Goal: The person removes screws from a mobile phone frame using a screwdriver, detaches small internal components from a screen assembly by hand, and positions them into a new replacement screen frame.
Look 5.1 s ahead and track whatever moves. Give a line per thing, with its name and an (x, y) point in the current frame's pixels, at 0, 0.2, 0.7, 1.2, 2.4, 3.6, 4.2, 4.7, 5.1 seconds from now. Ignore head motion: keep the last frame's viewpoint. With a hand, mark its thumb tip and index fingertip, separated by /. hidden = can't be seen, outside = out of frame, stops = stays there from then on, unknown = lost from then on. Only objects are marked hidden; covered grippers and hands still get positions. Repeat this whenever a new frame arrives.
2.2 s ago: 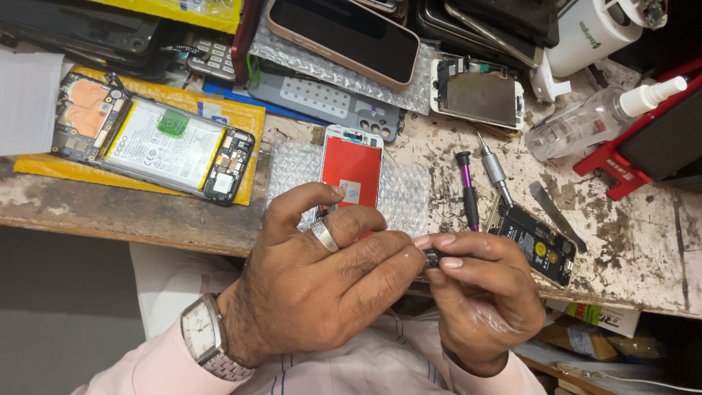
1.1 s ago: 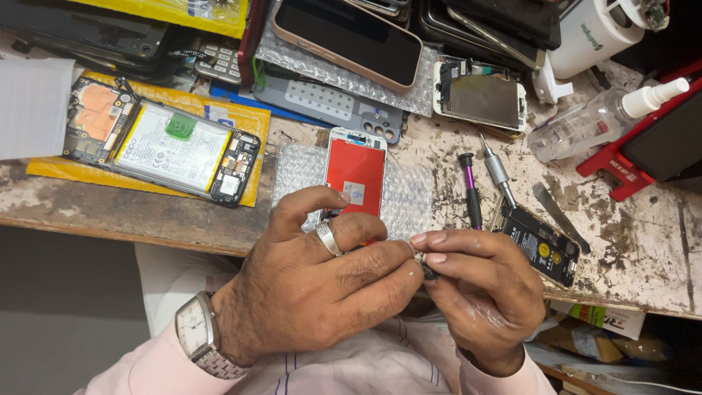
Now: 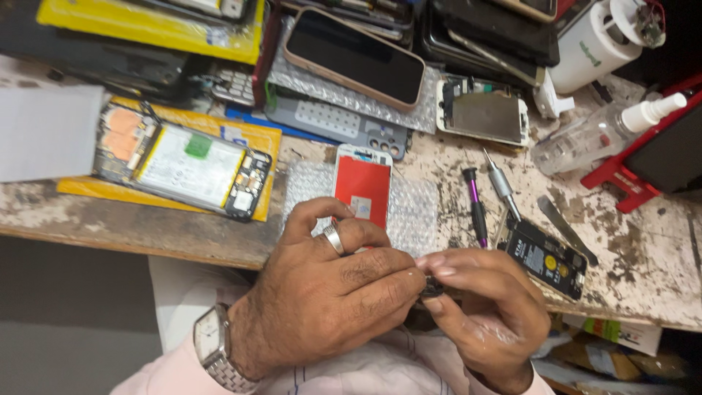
white phone screen with red backing: (362, 194) (362, 194) (362, 194) (362, 194) (385, 201) (391, 328) (391, 339) (404, 279) (403, 281)
small black flex cable component: (431, 286) (425, 278) (421, 243) (410, 230) (413, 214) stops
small blue protective film strip: (364, 158) (364, 158) (364, 158) (364, 158) (419, 146) hidden (426, 272) (428, 266) hidden
left hand: (410, 297)/(416, 275) (410, 294)/(414, 265) (412, 264)/(411, 225) (401, 270)/(349, 176) (362, 277)/(334, 206) (402, 305)/(408, 269) (403, 298)/(402, 277) (407, 296)/(403, 277) (407, 296)/(398, 283)
right hand: (426, 295)/(446, 271) (426, 285)/(449, 278) (445, 256)/(448, 246) (431, 238)/(433, 225) (462, 268)/(473, 229) (437, 277)/(429, 255) (443, 268)/(441, 261) (449, 268)/(451, 260) (443, 272)/(436, 260)

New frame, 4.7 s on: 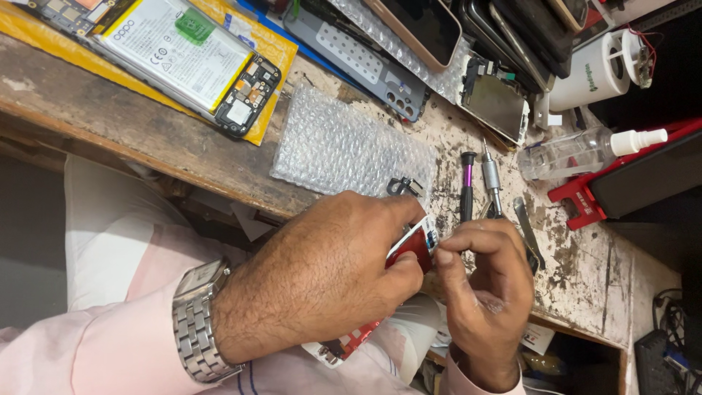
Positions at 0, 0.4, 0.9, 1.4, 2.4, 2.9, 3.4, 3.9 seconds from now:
white phone screen with red backing: (408, 246) (408, 247) (409, 246) (409, 251) (389, 261) (387, 267) (415, 287) (419, 288)
left hand: (413, 264)/(404, 245) (412, 264)/(397, 249) (412, 262)/(393, 247) (408, 268)/(392, 254) (407, 274)/(396, 255) (411, 271)/(397, 256) (414, 236)/(407, 238) (407, 247)/(404, 244)
right hand: (441, 246)/(449, 238) (432, 250)/(435, 234) (436, 243)/(440, 237) (433, 248)/(439, 244) (420, 273)/(423, 262) (419, 274)/(421, 266) (422, 263)/(458, 257) (413, 262)/(448, 249)

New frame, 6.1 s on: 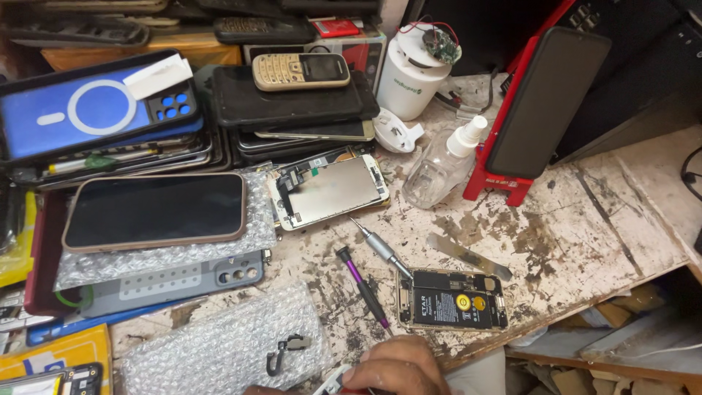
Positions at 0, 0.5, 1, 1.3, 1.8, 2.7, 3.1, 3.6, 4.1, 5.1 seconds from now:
white phone screen with red backing: (338, 384) outside outside outside outside outside outside outside outside outside
small black flex cable component: (286, 351) (286, 351) (286, 351) (286, 351) (286, 351) (286, 351) (286, 351) (286, 351) (286, 351) (287, 336)
right hand: (338, 389)/(355, 378) outside outside outside outside outside outside (424, 281)/(429, 278) (417, 289)/(422, 277) (304, 342)/(301, 329)

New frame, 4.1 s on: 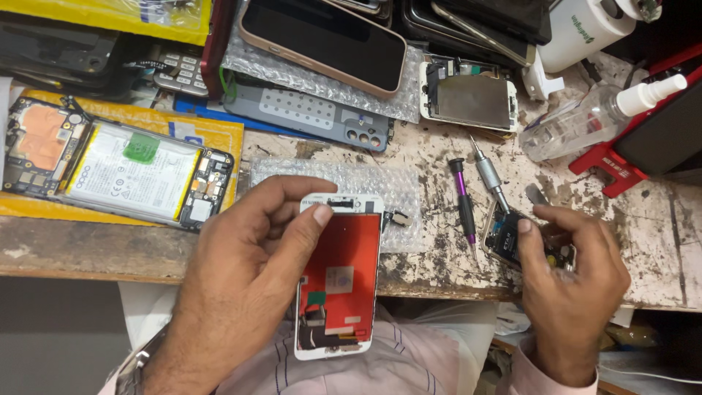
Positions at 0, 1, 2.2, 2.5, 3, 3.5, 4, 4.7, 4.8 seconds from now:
white phone screen with red backing: (340, 276) (342, 264) (366, 307) stops
small black flex cable component: (396, 218) (391, 215) (380, 254) (376, 254) stops
left hand: (320, 214)/(328, 197) (324, 196)/(337, 183) (355, 246)/(380, 238) (352, 245)/(378, 237) stops
right hand: (521, 226)/(529, 217) (403, 229)/(406, 216) (403, 265)/(411, 250) (400, 261)/(404, 249) (397, 263)/(402, 248) (393, 262)/(397, 249) (392, 262)/(396, 249) (393, 262)/(407, 256) (392, 263)/(407, 257)

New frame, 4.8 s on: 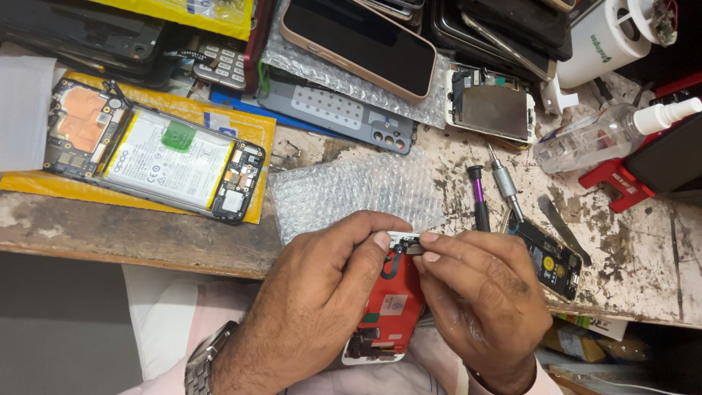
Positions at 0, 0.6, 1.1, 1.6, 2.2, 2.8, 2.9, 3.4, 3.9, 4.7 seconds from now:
white phone screen with red backing: (389, 300) (387, 300) (389, 301) (391, 304) (393, 306) (383, 289) (383, 288) (385, 280) (385, 278) (407, 294)
small black flex cable component: (403, 252) (401, 250) (403, 247) (399, 244) (406, 255) (415, 267) (414, 267) (417, 266) (415, 264) (422, 267)
left hand: (381, 238)/(402, 236) (380, 240)/(402, 233) (380, 239)/(400, 232) (393, 257)/(402, 231) (394, 263)/(397, 239) (411, 286)/(411, 251) stops
right hand: (416, 259)/(435, 254) (417, 257)/(428, 245) (416, 252)/(431, 236) (416, 259)/(425, 238) (423, 270)/(442, 224) (434, 279)/(444, 252) (434, 280)/(444, 253) (433, 278)/(451, 262) stops

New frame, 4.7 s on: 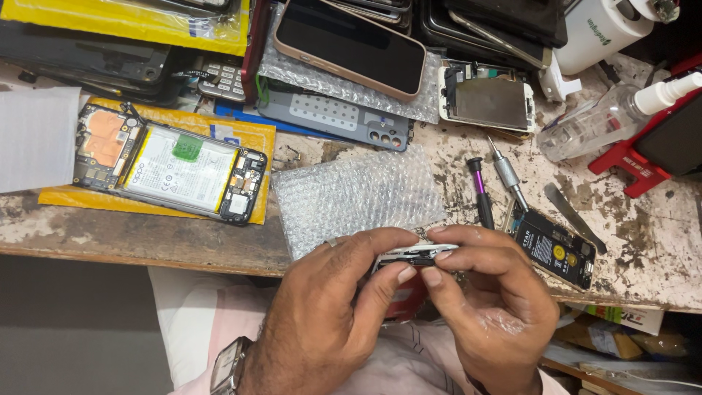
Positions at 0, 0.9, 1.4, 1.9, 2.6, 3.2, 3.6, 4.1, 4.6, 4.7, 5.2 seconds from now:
white phone screen with red backing: (406, 285) (416, 275) (436, 276) (423, 272) (416, 288) (411, 287) (414, 280) (404, 296) (398, 290) (401, 289) (397, 302)
small black flex cable component: (419, 259) (424, 274) (436, 282) (439, 280) (421, 272) (416, 266) (415, 265) (414, 265) (401, 271) (402, 268) (406, 265)
left hand: (404, 272)/(404, 238) (403, 280)/(408, 249) (399, 294)/(415, 264) (389, 296)/(418, 277) (393, 286)/(414, 253) (397, 283)/(407, 251) (400, 284)/(406, 253) (399, 280)/(402, 248) (396, 284)/(400, 255) (396, 284)/(401, 255) (394, 278)/(395, 249)
right hand: (432, 272)/(447, 256) (429, 280)/(453, 272) (436, 285)/(459, 282) (431, 284)/(458, 277) (428, 271)/(447, 262) (427, 269)/(448, 260) (432, 272)/(458, 262) (427, 278)/(444, 261) (413, 287)/(428, 264) (415, 287)/(430, 264) (414, 282)/(436, 261)

